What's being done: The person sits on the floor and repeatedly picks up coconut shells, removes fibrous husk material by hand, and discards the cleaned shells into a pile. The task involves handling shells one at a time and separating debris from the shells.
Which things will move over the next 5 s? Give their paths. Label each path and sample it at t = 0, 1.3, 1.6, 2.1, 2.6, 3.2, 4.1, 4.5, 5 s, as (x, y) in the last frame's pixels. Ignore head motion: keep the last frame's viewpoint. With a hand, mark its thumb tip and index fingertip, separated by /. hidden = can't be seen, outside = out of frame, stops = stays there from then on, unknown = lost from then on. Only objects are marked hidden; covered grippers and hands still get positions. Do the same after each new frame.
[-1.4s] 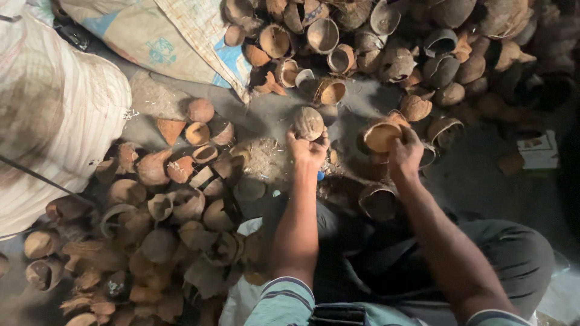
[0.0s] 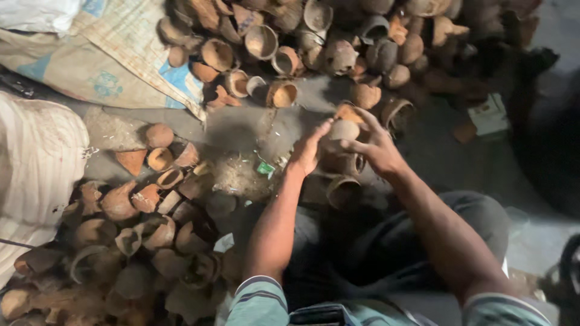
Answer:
round pale coconut shell: (343, 133) (198, 203) (166, 220) hidden hidden hidden hidden hidden hidden
jagged orange coconut shell: (350, 114) (333, 100) stops
deep brown coconut shell cup: (343, 192) (343, 192) (343, 192) (343, 192) (343, 192) (343, 192) (343, 192) (343, 192) (232, 152)
coconut half shell with yellowish inside: hidden (293, 127) (303, 130) (295, 126) (196, 150) hidden hidden hidden hidden
dark brown coconut shell: hidden hidden (315, 142) (413, 113) hidden hidden hidden hidden hidden
small grey-rimmed coconut shell: (351, 146) (351, 146) (351, 146) (351, 146) (380, 133) hidden hidden hidden hidden
dark fibrous coconut shell cup: (397, 114) (397, 114) (397, 114) (397, 114) (397, 114) (401, 102) (422, 73) hidden hidden
left hand: (317, 122)/(327, 120) (287, 133)/(288, 119) (290, 125)/(298, 124) (269, 124)/(294, 116) (187, 169)/(200, 140) (286, 129)/(283, 134) (316, 138)/(312, 134) (330, 159)/(329, 155) (224, 138)/(219, 139)
right hand: (352, 138)/(358, 109) (281, 141)/(298, 112) (314, 151)/(324, 118) (432, 112)/(416, 113) (383, 128)/(387, 118) (401, 92)/(415, 82) (433, 90)/(437, 87) (383, 126)/(388, 117) (345, 137)/(347, 128)

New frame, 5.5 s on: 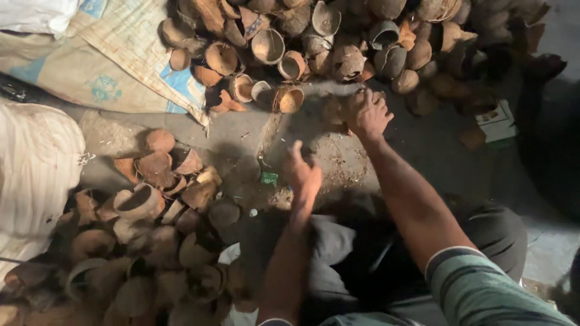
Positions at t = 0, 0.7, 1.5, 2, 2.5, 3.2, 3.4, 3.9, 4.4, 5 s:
jagged orange coconut shell: (337, 110) (308, 162) hidden hidden hidden hidden hidden hidden hidden hidden
rough brown coconut shell: (361, 100) (328, 148) hidden hidden hidden hidden hidden hidden hidden hidden
coconut half shell with orange inside: (289, 100) (289, 100) (289, 100) (289, 100) (289, 100) (289, 100) (289, 100) (191, 193) (174, 300) (174, 300)
small grey coconut shell cup: (261, 91) (261, 91) (261, 91) (261, 91) (261, 91) (261, 91) (261, 91) (261, 91) (260, 108) (259, 129)
small reddish coconut shell cup: (241, 88) (241, 88) (241, 88) (241, 88) (241, 88) (241, 88) (241, 88) (241, 88) (229, 89) hidden
jagged orange shell fragment: (227, 103) (227, 103) (227, 103) (227, 103) (227, 103) (227, 103) (227, 103) (227, 103) (227, 103) (259, 102)
left hand: (313, 152)/(297, 138) (289, 146)/(291, 146) (320, 156)/(314, 154) (293, 150)/(292, 147) (228, 171)/(216, 166) (288, 152)/(286, 152) (316, 178)/(313, 178) (326, 183)/(325, 185) (327, 182)/(328, 183) (328, 182)/(328, 180)
right hand: (340, 110)/(366, 88) (313, 184)/(308, 162) (385, 156)/(397, 145) (354, 147)/(360, 142) (303, 165)/(304, 151) (315, 151)/(312, 149) (298, 119)/(294, 116) (244, 114)/(244, 112) (223, 98)/(215, 90) (254, 124)/(248, 109)

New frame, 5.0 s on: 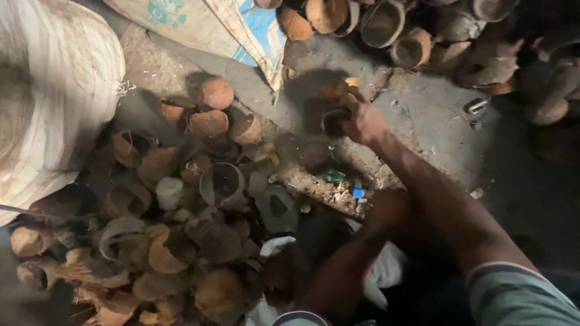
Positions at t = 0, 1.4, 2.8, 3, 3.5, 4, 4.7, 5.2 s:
rough hollow coconut shell with hole: (490, 64) (490, 64) (434, 186) (434, 188) (442, 194) (442, 191) (438, 190) outside
left hand: (411, 211)/(409, 207) (398, 161)/(396, 167) (445, 195)/(435, 158) (461, 224)/(466, 182) (472, 239)/(471, 215) (482, 237)/(486, 214) (472, 233)/(471, 210) (441, 199)/(420, 165)
right hand: (343, 119)/(342, 100) outside (450, 220)/(469, 182) (444, 230)/(466, 183) (447, 221)/(475, 180) (441, 214)/(464, 175) (436, 210)/(458, 175) outside

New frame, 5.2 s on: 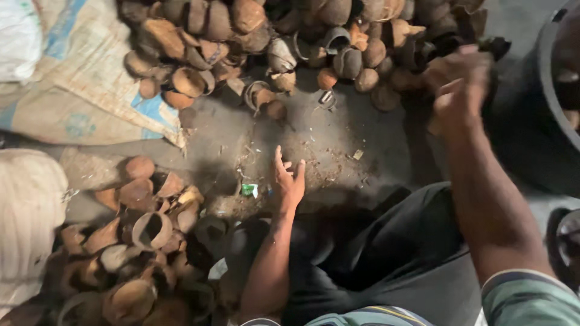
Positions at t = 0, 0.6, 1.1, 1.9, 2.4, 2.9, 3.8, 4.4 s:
brown husky coconut shell: hidden hidden hidden (322, 151) (307, 150) (271, 140) (280, 153) outside
dark coconut half shell: hidden hidden hidden hidden hidden (321, 166) (308, 170) (296, 178)
left hand: (303, 162)/(277, 146) (289, 159)/(285, 153) (291, 157)/(287, 157) (296, 163)/(285, 161) (302, 163)/(294, 139) (269, 154)/(267, 151) (288, 156)/(285, 154) outside
right hand: (436, 63)/(442, 58) (342, 115)/(349, 99) (405, 93)/(422, 71) (329, 155)/(333, 139) (311, 168)/(316, 140) (335, 161)/(329, 145) (308, 167)/(307, 155) (293, 179)/(290, 162)

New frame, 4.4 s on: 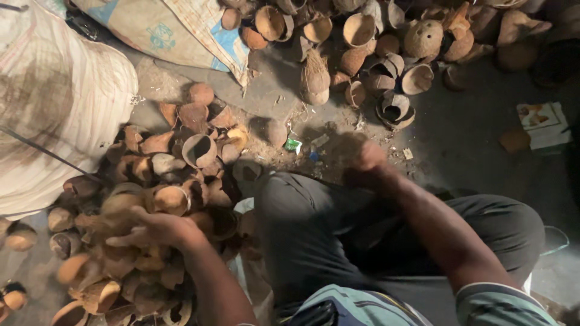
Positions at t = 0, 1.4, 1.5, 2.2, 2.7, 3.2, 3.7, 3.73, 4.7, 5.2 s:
broken grey coconut shell: (395, 110) (289, 133) (215, 179) hidden hidden hidden hidden hidden hidden hidden
pale coconut half shell: (418, 79) (418, 79) (418, 79) (421, 72) (323, 104) hidden hidden hidden hidden hidden
tan coconut shell with eye holes: (423, 39) (423, 39) (423, 39) (423, 39) (423, 39) (423, 39) (428, 102) (429, 103) (371, 93) (330, 110)
small brown coconut half shell: hidden hidden hidden hidden (393, 76) (393, 76) (393, 76) (393, 76) (340, 131) (325, 136)
left hand: (130, 204)/(104, 238) (351, 153)/(345, 151) (354, 152)/(346, 150) (353, 152)/(346, 148) (356, 151)/(348, 145) (355, 147)/(347, 145) (355, 149)/(347, 142) (356, 148)/(347, 141) (331, 114)/(332, 109) (306, 114)/(323, 109)
right hand: (345, 150)/(347, 133) (330, 134)/(333, 103) (334, 114)/(348, 89) (389, 66)/(400, 46) (344, 95)/(346, 80) (341, 113)/(342, 105) (413, 100)/(431, 88) (414, 101)/(431, 90) (366, 99)/(374, 86) (333, 130)/(332, 116)

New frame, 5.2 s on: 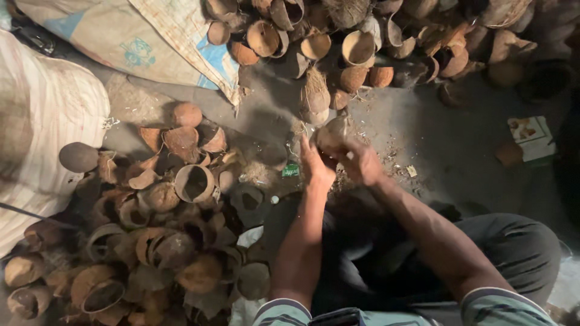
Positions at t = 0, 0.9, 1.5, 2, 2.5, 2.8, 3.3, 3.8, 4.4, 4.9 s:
tan coconut shell with eye holes: (333, 136) (113, 261) stops
pointed fibrous coconut husk: (314, 96) (332, 128) hidden hidden hidden hidden hidden hidden hidden hidden
small reddish coconut shell: (381, 77) (381, 77) (381, 77) (381, 77) (379, 104) (378, 117) hidden hidden hidden hidden
smooth tan coconut shell cup: hidden hidden (389, 123) (363, 131) hidden hidden hidden hidden hidden hidden
pale coconut shell cup: hidden hidden (337, 138) (339, 145) (325, 128) (294, 113) (169, 211) stops
small dark grey coconut shell: hidden (410, 87) (410, 87) (410, 87) (410, 87) (410, 87) (410, 87) (410, 87) (396, 101) (219, 223)
left hand: (302, 135)/(319, 128) (304, 143)/(308, 145) (338, 150)/(329, 134) (351, 152)/(329, 128) (317, 131)/(307, 127) (285, 134)/(280, 113) (282, 124)/(299, 119) (338, 138)/(337, 140) (340, 137)/(338, 139) (345, 148)/(336, 148)
right hand: (335, 154)/(333, 139) (335, 132)/(344, 111) (410, 121)/(395, 112) (362, 120)/(369, 115) (373, 126)/(372, 117) (374, 145)/(371, 134) outside/(574, 123) (357, 140)/(353, 127) (409, 100)/(395, 95) (326, 104)/(331, 91)

